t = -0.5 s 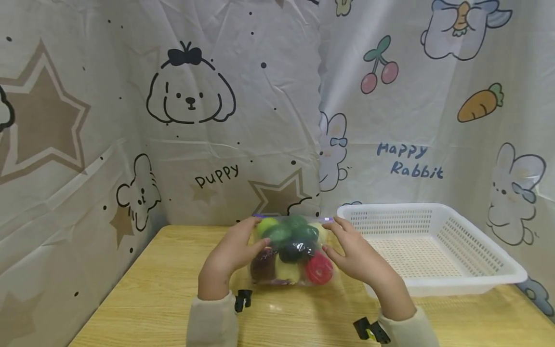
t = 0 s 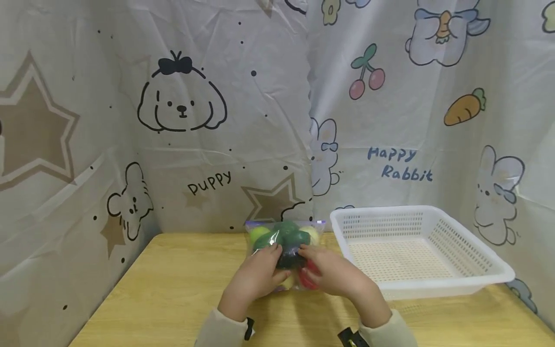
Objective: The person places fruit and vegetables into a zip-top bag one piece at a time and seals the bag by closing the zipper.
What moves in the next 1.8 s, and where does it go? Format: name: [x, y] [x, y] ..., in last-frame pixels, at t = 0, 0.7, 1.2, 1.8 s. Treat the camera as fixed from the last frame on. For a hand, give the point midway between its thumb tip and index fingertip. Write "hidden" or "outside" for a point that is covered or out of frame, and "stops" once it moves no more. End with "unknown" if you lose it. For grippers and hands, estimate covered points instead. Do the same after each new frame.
left hand: [279, 255] [288, 273] [285, 280] [284, 272]
right hand: [295, 254] [293, 261] [289, 266] [287, 269]

